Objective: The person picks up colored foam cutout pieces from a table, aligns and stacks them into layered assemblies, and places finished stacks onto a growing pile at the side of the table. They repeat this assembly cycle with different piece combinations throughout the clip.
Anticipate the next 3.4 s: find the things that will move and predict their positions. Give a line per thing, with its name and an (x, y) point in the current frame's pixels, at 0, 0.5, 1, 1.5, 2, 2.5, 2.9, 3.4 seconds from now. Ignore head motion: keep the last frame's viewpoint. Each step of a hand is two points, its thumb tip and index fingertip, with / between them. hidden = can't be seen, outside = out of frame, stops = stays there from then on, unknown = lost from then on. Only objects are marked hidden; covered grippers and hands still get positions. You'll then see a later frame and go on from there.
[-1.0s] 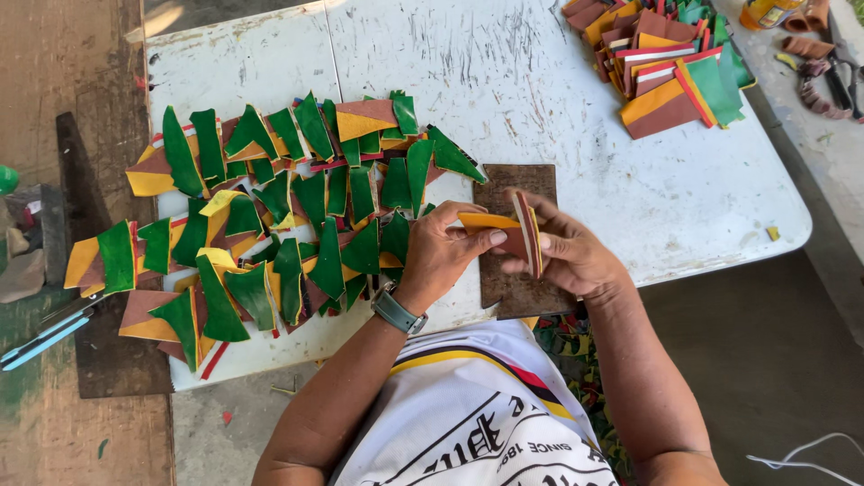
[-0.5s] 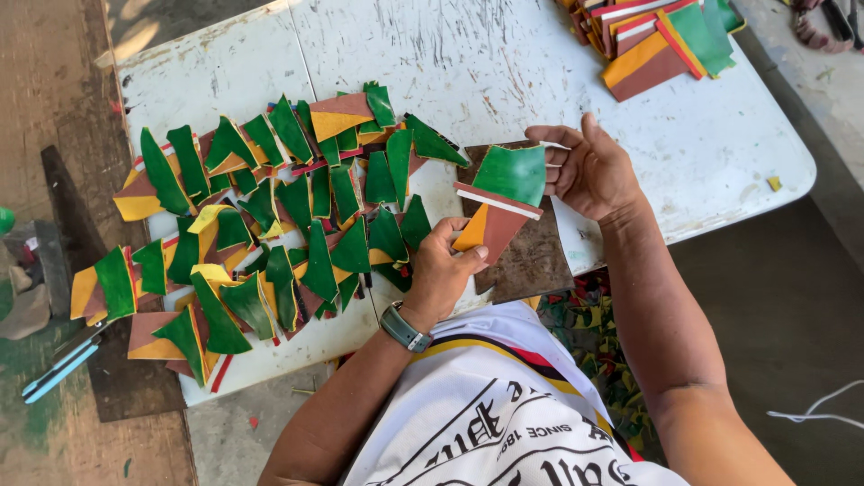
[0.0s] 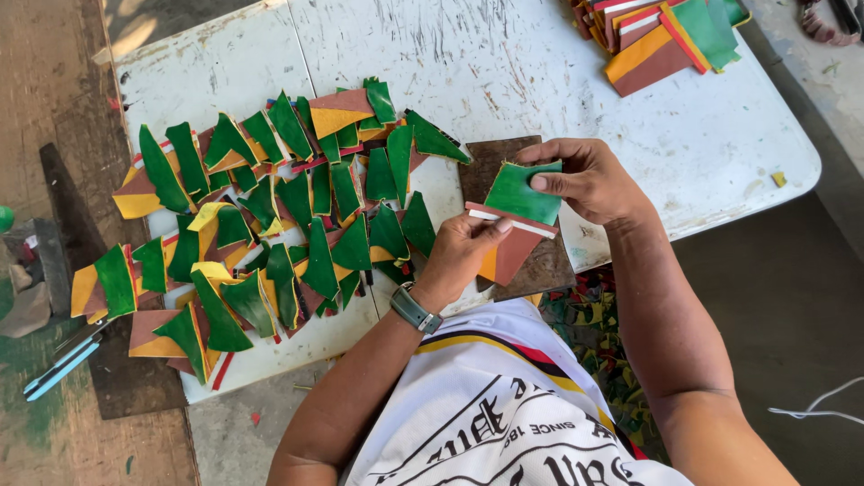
brown and yellow foam piece with white stripe: (508, 244) (495, 241) (497, 246) (495, 246) (495, 246) (495, 246) (494, 245) (488, 246)
green foam piece: (524, 192) (576, 135) (520, 193) (522, 192) (518, 190) (517, 191) (517, 193) (521, 199)
left hand: (509, 225)/(514, 227) (489, 232)/(498, 224) (479, 234)/(499, 219) (476, 232)/(495, 219) (476, 231)/(495, 219) stops
right hand: (535, 183)/(525, 162) (584, 137)/(576, 120) (545, 187)/(543, 185) (544, 187)/(541, 183) (543, 185)/(540, 182) (542, 186)/(541, 182) (542, 188)/(540, 185) (552, 196)/(548, 181)

